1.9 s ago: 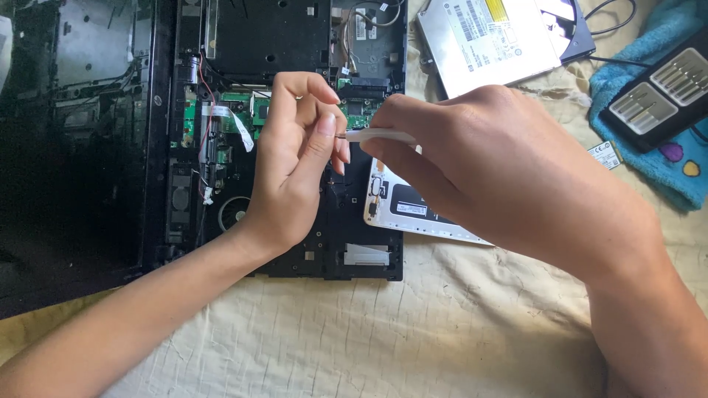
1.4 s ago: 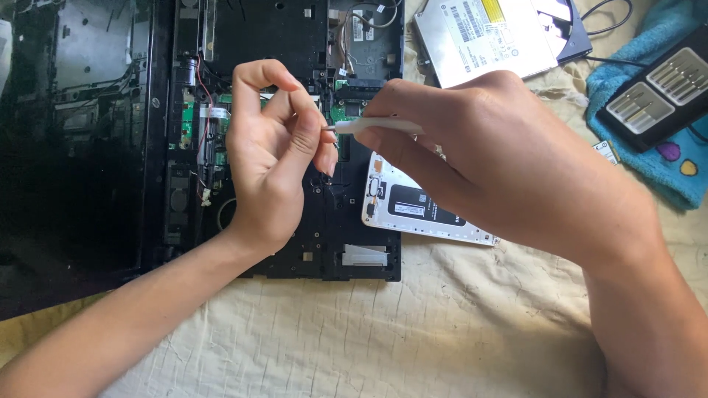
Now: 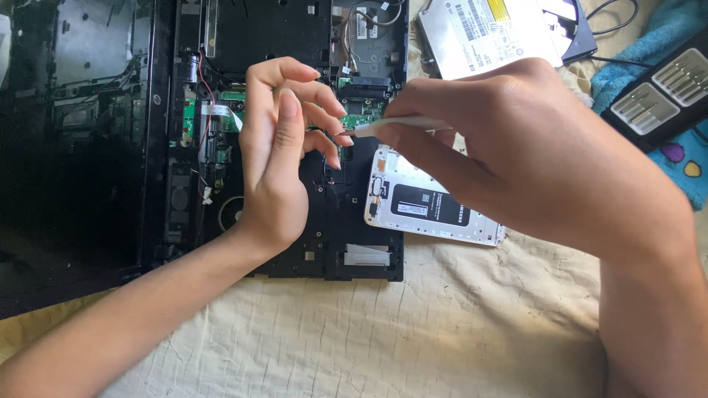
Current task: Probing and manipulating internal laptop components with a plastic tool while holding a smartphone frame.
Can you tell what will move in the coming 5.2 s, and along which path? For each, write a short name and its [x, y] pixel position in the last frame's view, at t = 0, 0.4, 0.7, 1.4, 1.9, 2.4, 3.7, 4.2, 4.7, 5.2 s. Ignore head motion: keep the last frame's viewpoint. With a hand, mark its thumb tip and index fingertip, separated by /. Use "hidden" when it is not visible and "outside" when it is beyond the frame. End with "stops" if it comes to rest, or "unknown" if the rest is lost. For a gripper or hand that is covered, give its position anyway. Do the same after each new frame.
white precision screwdriver: [400, 124] [441, 138] [397, 192] [416, 212] [408, 218] [407, 219] hidden hidden hidden hidden
Samsung smartphone frame: [435, 201] [435, 201] [435, 201] [397, 194] [392, 193] [391, 191] [418, 175] [417, 174] [400, 170] [419, 173]
left hand: [290, 99]/[312, 84] [322, 108]/[335, 92] [354, 146]/[377, 125] [378, 164]/[385, 142] [375, 161]/[386, 143] [381, 166]/[387, 141] [396, 200]/[415, 134] [392, 200]/[417, 140] [394, 207]/[409, 139] [397, 207]/[404, 142]
right hand: [383, 136]/[401, 145] [431, 153]/[425, 152] [405, 207]/[406, 206] [422, 213]/[441, 223] [414, 218]/[451, 236] [412, 222]/[439, 229] [403, 225]/[426, 229] [407, 224]/[419, 220] [404, 223]/[425, 217] [390, 223]/[422, 209]

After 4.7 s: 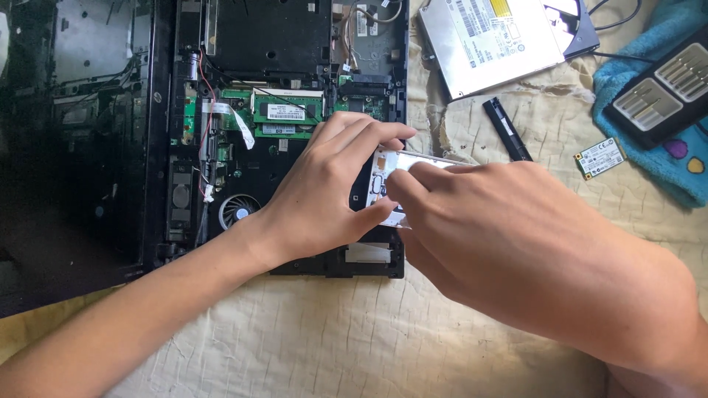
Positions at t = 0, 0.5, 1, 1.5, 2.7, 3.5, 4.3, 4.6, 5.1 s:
Samsung smartphone frame: [405, 168] [422, 172] [427, 174] [429, 174] [428, 168] [424, 171] [431, 180] [432, 179] [430, 173]
right hand: [407, 222]/[428, 215] [393, 221]/[425, 207] [435, 224]/[425, 214] [430, 228]/[414, 220] [420, 234]/[412, 223] [429, 227]/[404, 228] [438, 237]/[416, 235] [432, 229]/[414, 225] [444, 229]/[413, 224]

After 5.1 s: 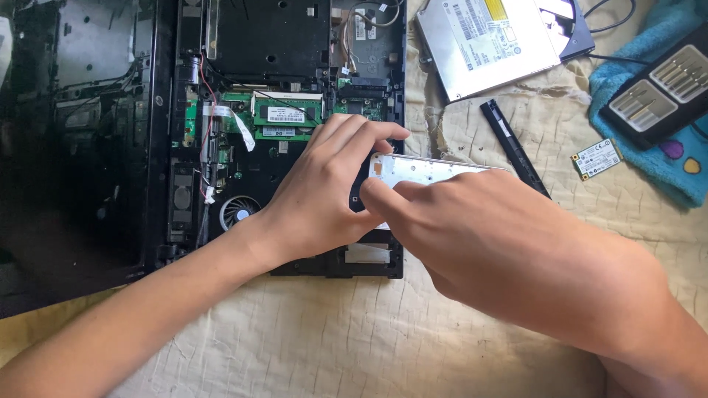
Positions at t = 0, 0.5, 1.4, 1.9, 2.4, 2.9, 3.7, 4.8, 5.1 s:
white precision screwdriver: hidden hidden hidden hidden hidden hidden hidden [617, 181] [619, 141]
Samsung smartphone frame: [426, 174] [422, 177] [424, 169] [419, 178] [415, 182] [417, 166] [423, 164] [425, 188] [427, 189]
left hand: [395, 197]/[404, 142] [403, 197]/[404, 144] [394, 184]/[383, 156] [386, 191]/[390, 158] [387, 185]/[390, 151] [385, 179]/[388, 158] [375, 189]/[390, 155] [415, 193]/[406, 163] [422, 248]/[423, 160]
right hand: [440, 229]/[410, 224] [420, 229]/[405, 226] [414, 218]/[398, 227] [406, 243]/[390, 221] [429, 223]/[409, 237] [419, 221]/[410, 237] [416, 231]/[414, 237] [559, 191]/[571, 191] [563, 151]/[576, 153]

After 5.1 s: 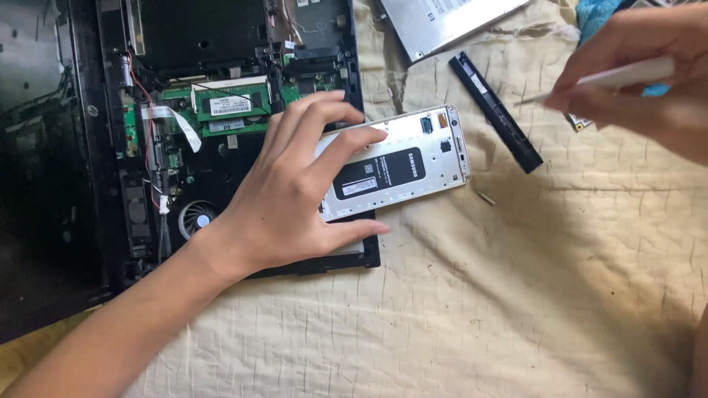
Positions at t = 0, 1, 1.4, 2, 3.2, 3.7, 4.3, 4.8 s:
white precision screwdriver: [608, 80] [584, 56] [549, 89] [576, 36] [540, 68] [539, 65] [516, 88] [491, 112]
Samsung smartphone frame: [387, 167] [365, 159] [349, 151] [337, 160] [370, 166] [358, 168] [376, 204] [379, 192]
left hand: [392, 233]/[376, 136] [356, 169]/[309, 127] [259, 167]/[215, 166] [274, 131]/[274, 114] [330, 142]/[323, 115] [301, 129]/[304, 108] [323, 157]/[341, 151] [326, 144]/[345, 148]
right hand: [543, 100]/[559, 101] [525, 78]/[546, 77] [519, 105]/[587, 132] [542, 37]/[615, 81] [550, 13]/[516, 77] [552, 16]/[514, 75] [519, 58]/[493, 88] [465, 103]/[458, 120]

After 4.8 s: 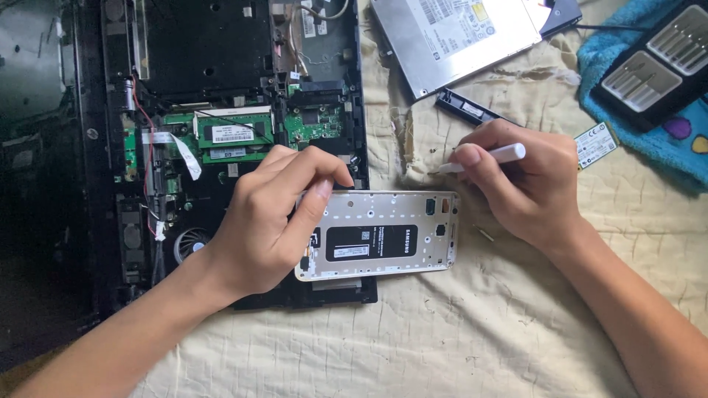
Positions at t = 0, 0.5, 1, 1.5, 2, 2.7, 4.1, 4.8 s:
right hand: [464, 148]/[457, 161] [476, 137]/[467, 144] [470, 142]/[464, 147] [469, 141]/[463, 144] [469, 140]/[464, 145] [465, 139]/[460, 146] stops

